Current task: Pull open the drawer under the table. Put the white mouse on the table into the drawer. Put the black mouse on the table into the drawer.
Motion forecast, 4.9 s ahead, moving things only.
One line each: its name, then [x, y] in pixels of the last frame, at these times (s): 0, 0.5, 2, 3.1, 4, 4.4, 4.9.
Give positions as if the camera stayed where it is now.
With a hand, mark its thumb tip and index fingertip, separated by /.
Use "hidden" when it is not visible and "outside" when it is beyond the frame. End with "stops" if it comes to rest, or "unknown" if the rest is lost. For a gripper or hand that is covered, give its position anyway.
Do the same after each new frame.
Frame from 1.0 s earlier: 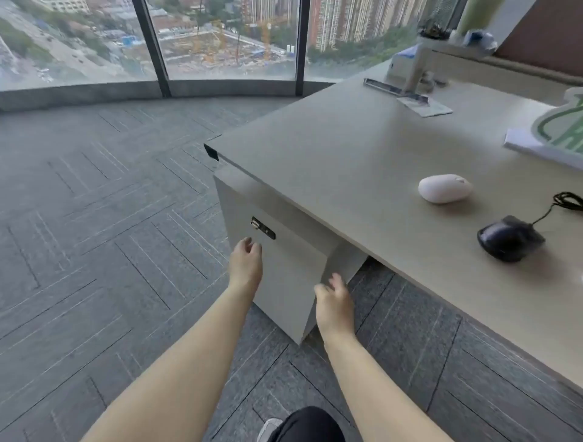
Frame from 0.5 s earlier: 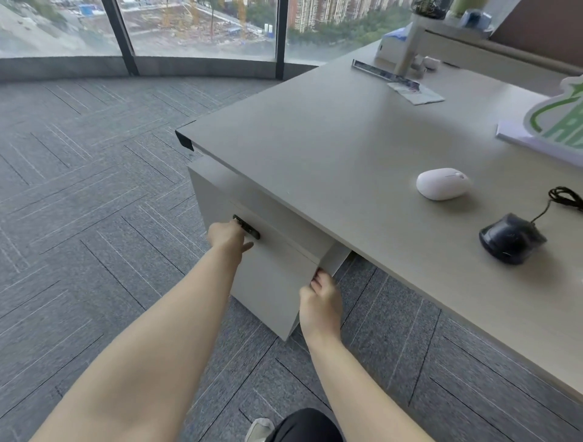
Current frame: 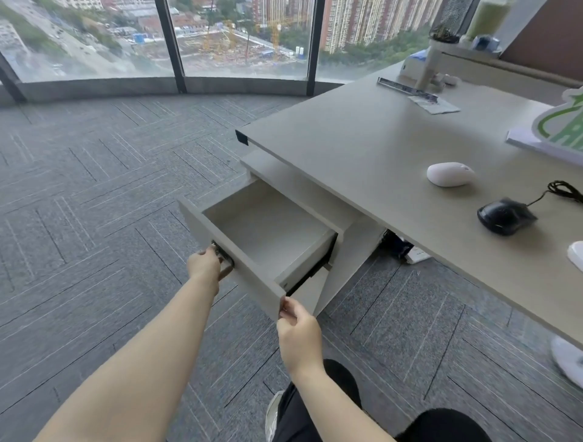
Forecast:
beige cabinet drawer: [257, 242] [225, 273] [243, 261] stops
pinkish-white wireless mouse: [450, 174] [450, 174] [450, 162] [238, 237] stops
white wireless mouse: [577, 254] [577, 254] [581, 234] [279, 243] [289, 250] stops
black wired mouse: [506, 216] [506, 216] [506, 216] [506, 216] [506, 216] [520, 216] [516, 160]
left hand: [215, 247]/[218, 250] [150, 295]/[158, 293] [462, 171]/[445, 149] [244, 240]/[229, 232] [465, 211]/[457, 197] [541, 228]/[514, 200] [546, 169]/[514, 139]
right hand: [282, 322]/[277, 299] [225, 387]/[209, 372] [573, 239]/outside [277, 251]/[282, 236] outside/[579, 232] outside outside

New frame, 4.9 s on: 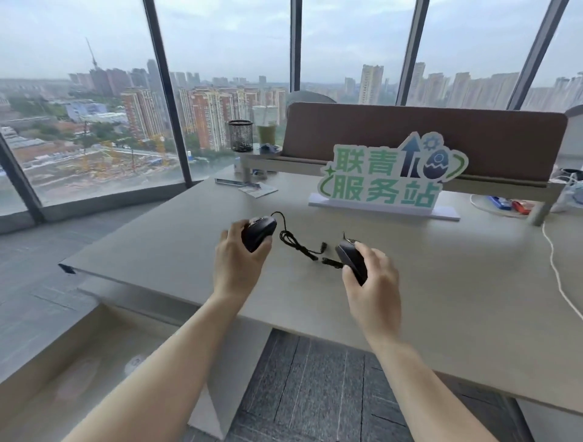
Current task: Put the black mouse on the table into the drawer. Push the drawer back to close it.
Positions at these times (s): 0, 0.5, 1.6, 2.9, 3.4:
beige cabinet drawer: [80, 378] [80, 378] [80, 378] [61, 401] [110, 351]
black wired mouse: [258, 233] [9, 293] hidden [39, 427] [39, 427]
larger black wired mouse: [353, 262] [106, 305] [71, 433] [89, 404] [89, 404]
left hand: [268, 236]/[250, 221] [19, 300]/outside [36, 423]/[16, 429] outside [79, 370]/[96, 359]
right hand: [346, 269]/[356, 246] [107, 313]/[108, 280] [67, 413]/[81, 400] outside [139, 383]/[178, 358]

